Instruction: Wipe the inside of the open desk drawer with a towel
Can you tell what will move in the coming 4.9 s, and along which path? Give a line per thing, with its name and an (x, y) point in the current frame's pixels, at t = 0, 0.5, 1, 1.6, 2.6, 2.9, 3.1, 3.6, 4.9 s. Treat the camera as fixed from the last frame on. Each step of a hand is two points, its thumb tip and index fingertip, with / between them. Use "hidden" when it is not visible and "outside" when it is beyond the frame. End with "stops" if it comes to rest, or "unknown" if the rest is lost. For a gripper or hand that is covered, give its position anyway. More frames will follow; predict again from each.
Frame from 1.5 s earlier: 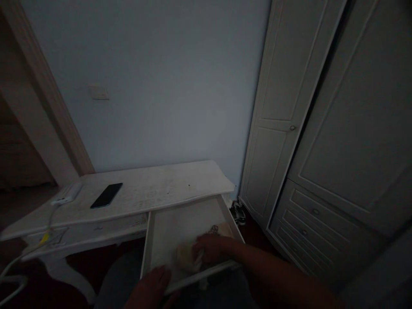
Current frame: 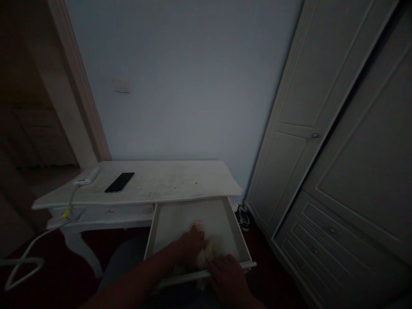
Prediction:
beige patterned towel: (201, 250) (174, 249) (188, 244) (173, 223) (206, 236) (175, 249) (162, 253) (171, 214) (170, 252)
left hand: (195, 266)/(203, 250) (174, 265)/(180, 224) (189, 255)/(197, 231) (186, 219)/(184, 211) (217, 252)/(226, 241) (187, 270)/(198, 265) (167, 262)/(177, 258) (174, 217)/(180, 210) (169, 265)/(182, 256)

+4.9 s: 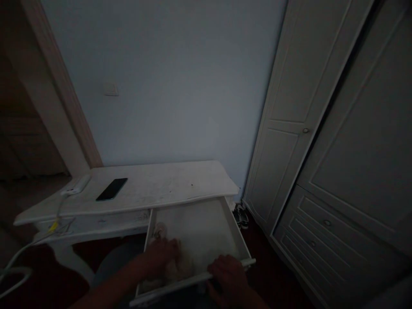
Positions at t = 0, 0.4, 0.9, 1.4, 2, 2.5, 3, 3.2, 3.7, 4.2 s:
beige patterned towel: (167, 257) (170, 255) (174, 230) (175, 248) (175, 243) (172, 235) (174, 219) (194, 217) (210, 239) (168, 250)
left hand: (167, 271)/(181, 261) (162, 258)/(181, 243) (178, 251)/(186, 232) (176, 259)/(180, 231) (174, 249)/(185, 230) (171, 243)/(178, 224) (182, 208)/(178, 210) (203, 212)/(201, 206) (214, 260)/(221, 250) (164, 256)/(177, 235)
right hand: (208, 283)/(210, 278) (208, 280)/(209, 275) (206, 281)/(209, 275) (205, 280)/(209, 274) (204, 273)/(211, 271) (205, 275)/(211, 271) (204, 271)/(210, 273) (206, 267)/(210, 274) (203, 283)/(207, 272) (204, 281)/(208, 274)

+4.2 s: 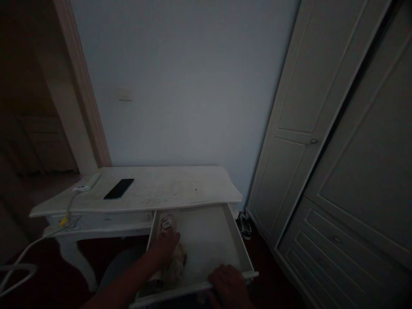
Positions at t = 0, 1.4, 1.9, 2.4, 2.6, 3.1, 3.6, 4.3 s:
beige patterned towel: (169, 254) (125, 270) (145, 230) (140, 262) (151, 236) (155, 253) (184, 251) (173, 271)
left hand: (165, 260)/(179, 239) (124, 259)/(127, 250) (151, 230)/(150, 224) (138, 256)/(140, 250) (150, 222)/(147, 222) (151, 253)/(150, 238) (180, 250)/(191, 229) (175, 286)/(189, 259)

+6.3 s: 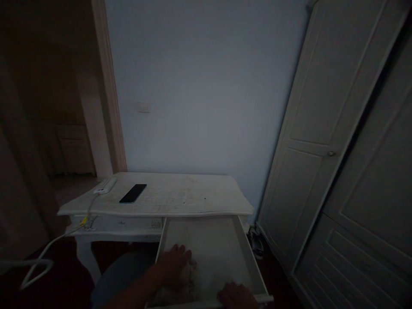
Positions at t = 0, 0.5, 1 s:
beige patterned towel: (180, 274) (182, 253) (185, 280)
left hand: (177, 291)/(190, 255) (186, 254)/(187, 232) (189, 304)/(196, 269)

